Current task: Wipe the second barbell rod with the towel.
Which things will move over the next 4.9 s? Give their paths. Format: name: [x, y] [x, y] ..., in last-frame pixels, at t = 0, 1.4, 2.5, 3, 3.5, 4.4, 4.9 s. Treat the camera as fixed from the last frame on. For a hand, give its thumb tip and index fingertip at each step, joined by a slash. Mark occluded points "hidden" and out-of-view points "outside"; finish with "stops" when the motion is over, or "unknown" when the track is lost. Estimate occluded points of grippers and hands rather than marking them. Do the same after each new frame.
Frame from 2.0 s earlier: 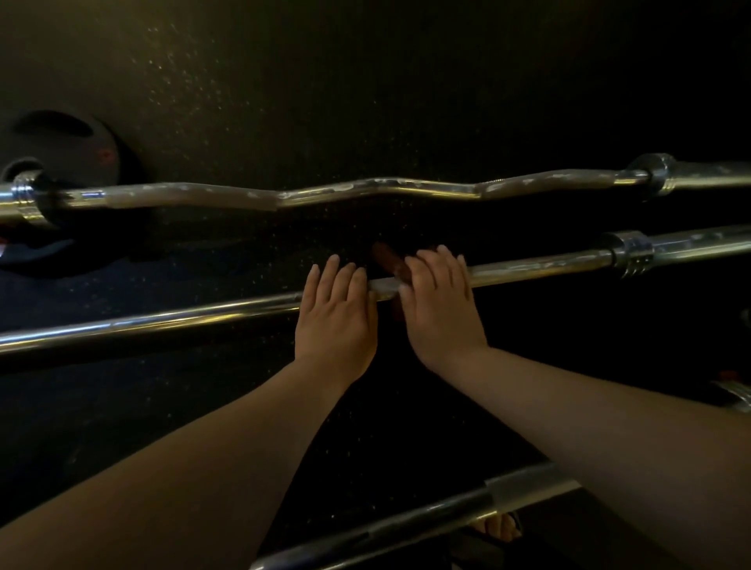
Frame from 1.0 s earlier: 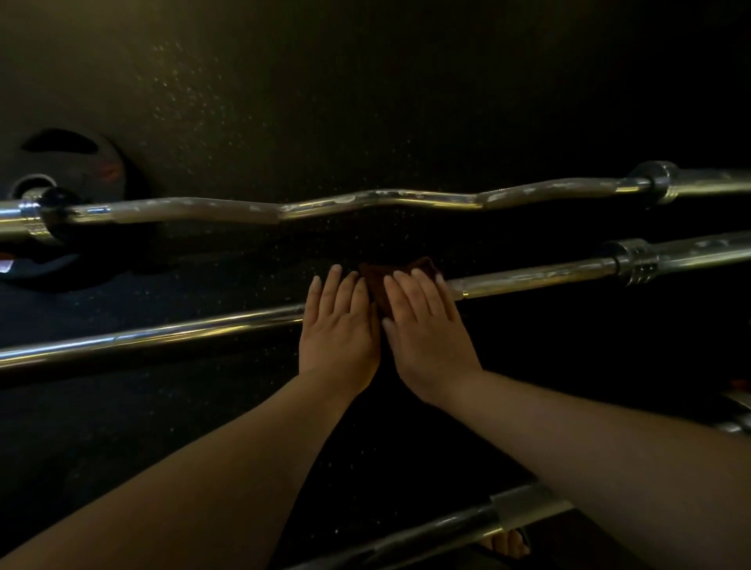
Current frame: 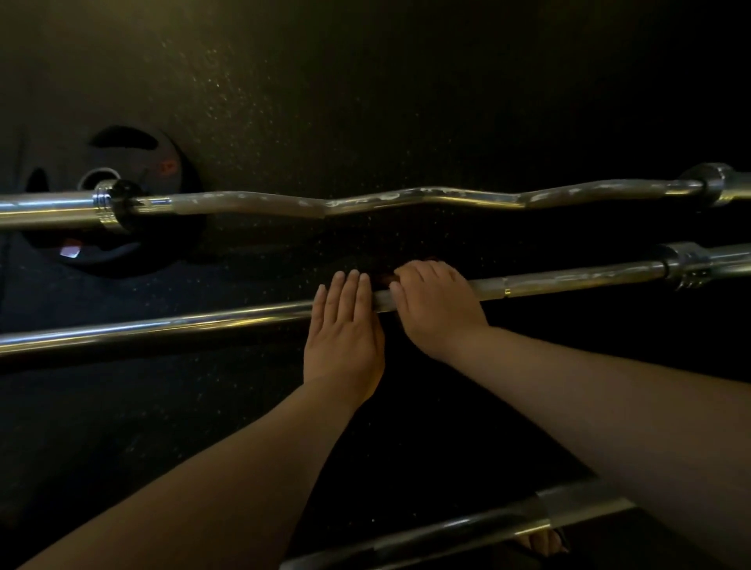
dark red towel: [399, 277] [488, 290] [518, 260] [529, 277] [582, 278] [625, 259] [595, 255]
left hand: [377, 317]/[363, 274] [429, 296]/[413, 263] [468, 295]/[449, 260] [482, 296]/[465, 261] [493, 294]/[475, 258] stops
right hand: [394, 281]/[398, 273] [500, 281]/[492, 264] [513, 291]/[498, 269] [542, 292]/[528, 268] [601, 271]/[591, 257] [616, 290]/[626, 255] [576, 284]/[575, 257]

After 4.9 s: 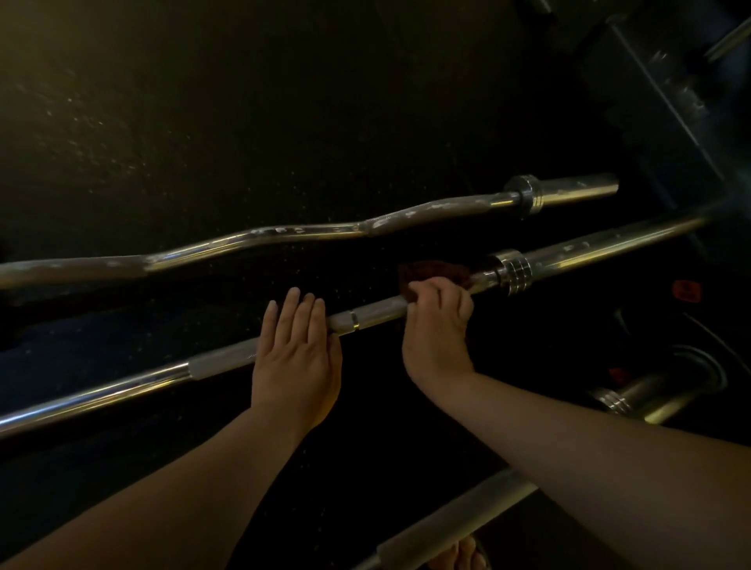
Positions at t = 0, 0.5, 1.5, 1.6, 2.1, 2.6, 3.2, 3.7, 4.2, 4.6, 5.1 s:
dark red towel: [429, 275] [398, 303] [483, 257] [466, 249] [402, 290] [373, 296] [397, 288] [437, 277] [422, 283] [372, 291] [355, 291]
right hand: [417, 305]/[415, 278] [401, 308]/[392, 286] [476, 248]/[507, 235] [449, 259]/[487, 231] [385, 296]/[388, 280] [370, 308]/[366, 292] [406, 298]/[398, 277] [442, 283]/[440, 263] [430, 272]/[431, 258] [378, 278]/[376, 269] [361, 332]/[357, 293]

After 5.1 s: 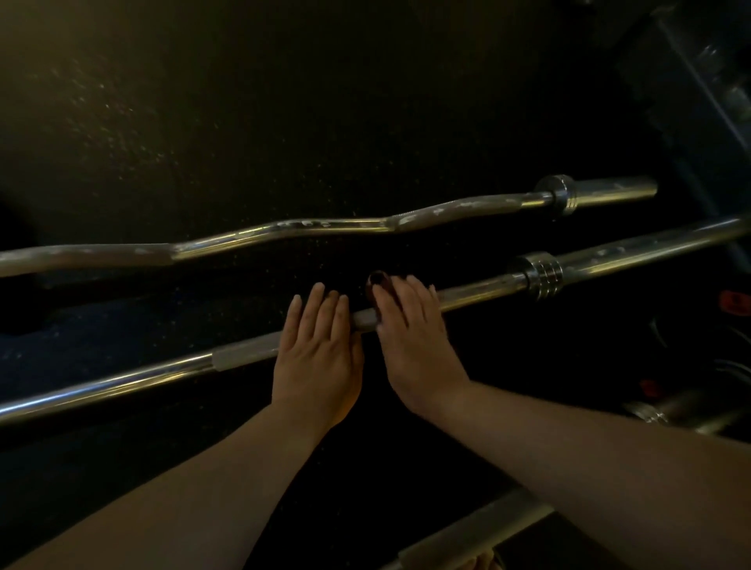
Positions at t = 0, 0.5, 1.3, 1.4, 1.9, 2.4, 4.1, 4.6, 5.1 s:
dark red towel: [380, 287] [389, 285] [475, 273] [444, 279] [410, 280] [306, 300] [451, 480] [503, 458] [551, 437]
left hand: [358, 332]/[341, 296] [388, 330]/[368, 283] [387, 334]/[376, 285] [384, 335]/[374, 286] [327, 353]/[320, 306] [236, 372]/[234, 327] [329, 549]/[309, 480] unknown
right hand: [385, 330]/[382, 289] [392, 316]/[390, 288] [472, 302]/[477, 264] [448, 313]/[444, 273] [412, 315]/[410, 278] [316, 329]/[308, 296] [484, 541]/[449, 475] unknown

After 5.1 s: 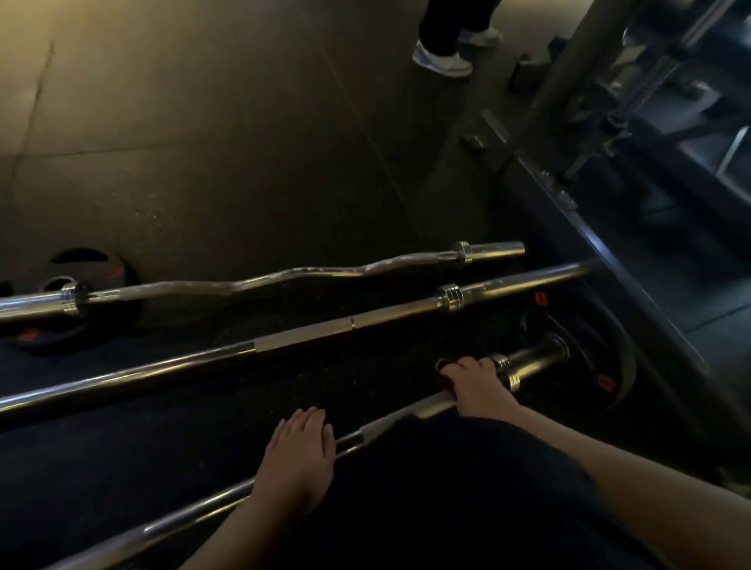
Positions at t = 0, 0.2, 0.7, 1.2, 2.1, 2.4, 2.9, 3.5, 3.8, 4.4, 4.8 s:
dark red towel: [446, 371] [423, 360] [450, 285] [453, 291] [490, 274] [514, 264] [490, 275] [461, 286] [459, 285] [490, 277] [490, 285]
left hand: [325, 420]/[319, 400] [329, 392]/[321, 373] [354, 326]/[350, 308] [396, 306]/[397, 295] [420, 299]/[419, 289] [422, 300]/[421, 290] [422, 303]/[422, 287] [421, 305]/[422, 288] [420, 307]/[420, 290] [418, 315]/[418, 301] [420, 311]/[419, 297]
right hand: [453, 394]/[440, 362] [435, 375]/[421, 359] [456, 281]/[452, 270] [456, 294]/[454, 276] [492, 274]/[503, 264] [504, 268]/[530, 260] [489, 276]/[499, 265] [471, 298]/[465, 284] [466, 300]/[461, 282] [487, 283]/[505, 271] [487, 291]/[508, 288]

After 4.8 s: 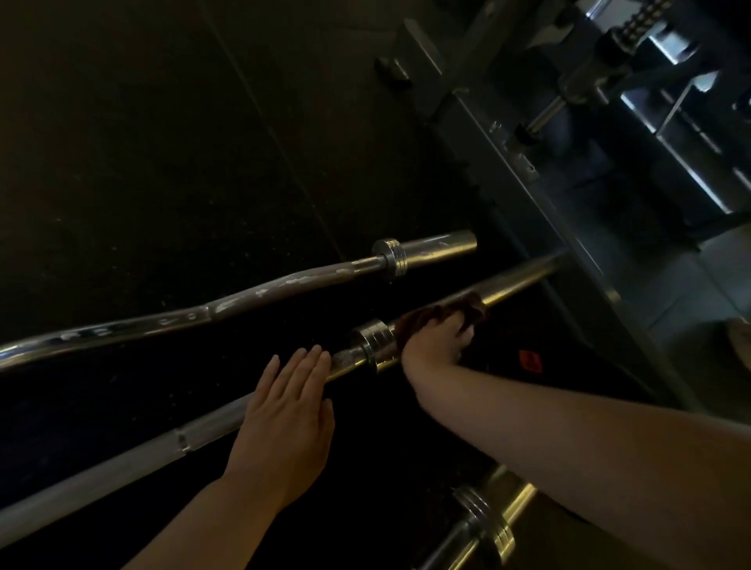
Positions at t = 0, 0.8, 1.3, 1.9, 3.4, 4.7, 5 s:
dark red towel: [439, 314] [380, 316] [327, 358] [269, 395] [275, 386] [261, 384] [286, 381]
left hand: [328, 398]/[327, 357] [309, 400]/[313, 347] [243, 450]/[238, 396] [233, 456]/[227, 400] [195, 465]/[194, 410] [190, 473]/[186, 408] [146, 490]/[138, 425]
right hand: [435, 327]/[464, 315] [393, 322]/[385, 310] [328, 383]/[325, 328] [280, 411]/[271, 360] [283, 381]/[288, 359] [259, 405]/[264, 371] [294, 381]/[300, 361]

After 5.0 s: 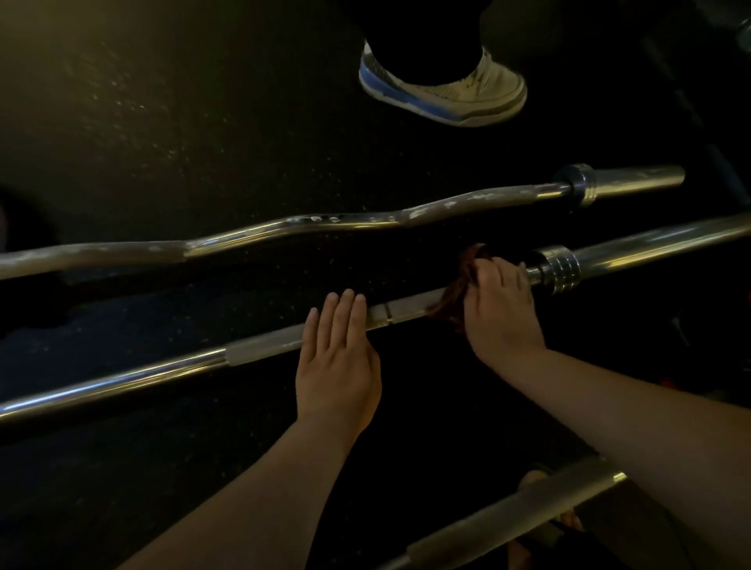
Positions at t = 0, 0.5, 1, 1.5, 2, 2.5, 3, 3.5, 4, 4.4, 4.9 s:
dark red towel: [462, 286] [403, 297] [312, 308] [227, 334] [166, 349] [126, 379] [97, 400] outside outside outside outside
left hand: [367, 338]/[357, 293] [317, 358]/[304, 306] [224, 378]/[237, 328] [205, 400]/[208, 341] [152, 417]/[135, 360] [65, 430]/[60, 376] [117, 406]/[88, 359] [13, 418]/[9, 386] outside outside outside
right hand: [474, 284]/[474, 272] [405, 308]/[404, 288] [316, 349]/[312, 320] [224, 357]/[230, 337] [159, 370]/[165, 353] [121, 369]/[117, 344] [29, 361]/[67, 323] outside/[19, 358] outside outside [3, 419]/[33, 381]

